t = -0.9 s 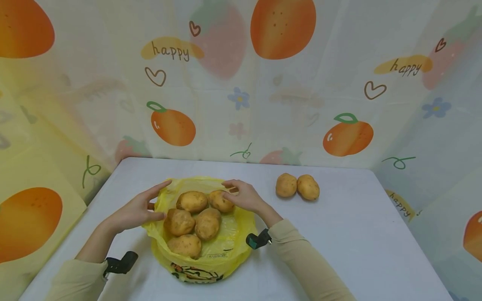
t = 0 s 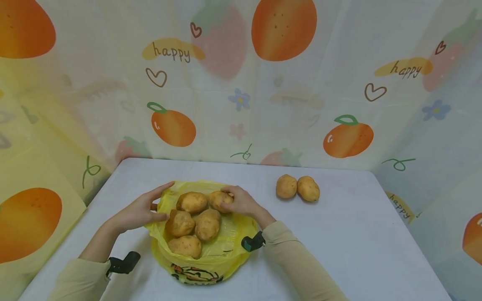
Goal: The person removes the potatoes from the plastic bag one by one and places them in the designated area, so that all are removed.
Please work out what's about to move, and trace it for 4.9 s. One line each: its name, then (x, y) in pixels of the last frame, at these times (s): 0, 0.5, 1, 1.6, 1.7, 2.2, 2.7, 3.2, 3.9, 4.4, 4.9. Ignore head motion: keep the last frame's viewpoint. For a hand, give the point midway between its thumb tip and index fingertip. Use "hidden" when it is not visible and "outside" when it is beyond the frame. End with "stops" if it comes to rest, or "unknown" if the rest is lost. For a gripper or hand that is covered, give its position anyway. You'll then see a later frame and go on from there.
small yellow potato: (221, 201) (221, 202) (222, 199) (222, 193) (224, 192) (232, 187) (247, 183) (265, 179) (291, 176) (307, 176) (322, 177)
right hand: (217, 196) (216, 196) (218, 194) (219, 188) (220, 188) (230, 183) (245, 181) (264, 177) (290, 175) (305, 174) (320, 175)

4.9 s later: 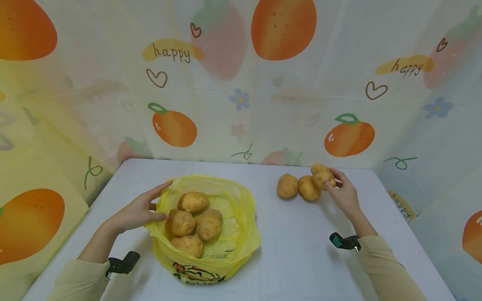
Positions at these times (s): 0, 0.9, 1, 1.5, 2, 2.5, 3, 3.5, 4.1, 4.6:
small yellow potato: (323, 176) (330, 185) stops
right hand: (321, 174) (328, 182) (327, 183) (327, 185) (326, 185) (328, 184) (327, 181) (316, 175) (293, 172) (275, 173)

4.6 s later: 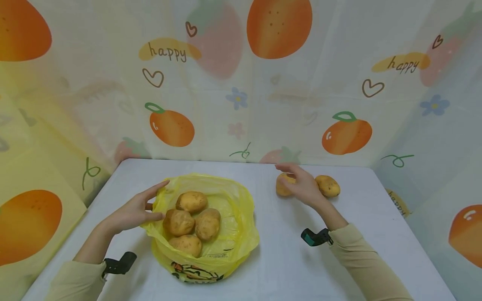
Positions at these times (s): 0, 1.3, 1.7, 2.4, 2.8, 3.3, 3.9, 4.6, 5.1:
right hand: (272, 172) (221, 189) (212, 192) (205, 198) (204, 205) (203, 215) stops

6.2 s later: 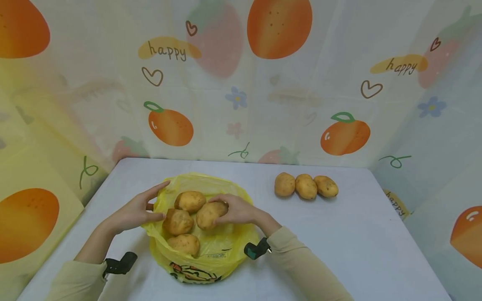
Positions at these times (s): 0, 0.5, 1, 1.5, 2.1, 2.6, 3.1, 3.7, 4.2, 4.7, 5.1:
brownish oval potato: (212, 215) (219, 206) (233, 198) (257, 197) (275, 201) (288, 204) (294, 205) stops
right hand: (206, 212) (214, 203) (230, 196) (254, 193) (271, 198) (284, 202) (291, 203) stops

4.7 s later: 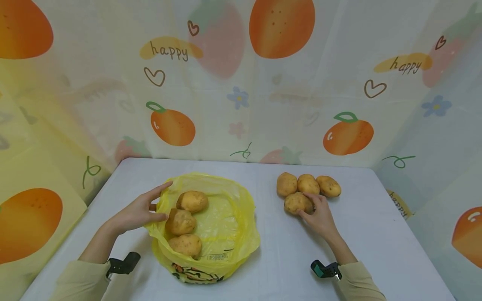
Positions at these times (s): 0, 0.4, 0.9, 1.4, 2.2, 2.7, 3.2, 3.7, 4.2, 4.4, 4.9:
right hand: (296, 203) (296, 203) (298, 199) (295, 194) (268, 190) (248, 186) (228, 187) (206, 190) (194, 199) (191, 204) (182, 222)

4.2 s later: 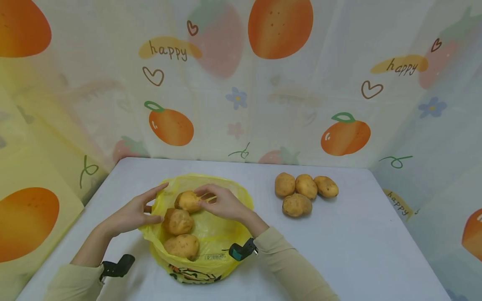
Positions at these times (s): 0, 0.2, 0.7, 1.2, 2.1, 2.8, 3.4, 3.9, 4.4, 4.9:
large yellow potato: (182, 247) (182, 247) (182, 247) (182, 247) (184, 244) (185, 243) (188, 234) (190, 222) (201, 216) (215, 213)
right hand: (192, 198) (189, 204) (180, 221) (180, 234) (179, 243) (181, 242) (187, 231) (191, 222) (200, 215) (215, 213)

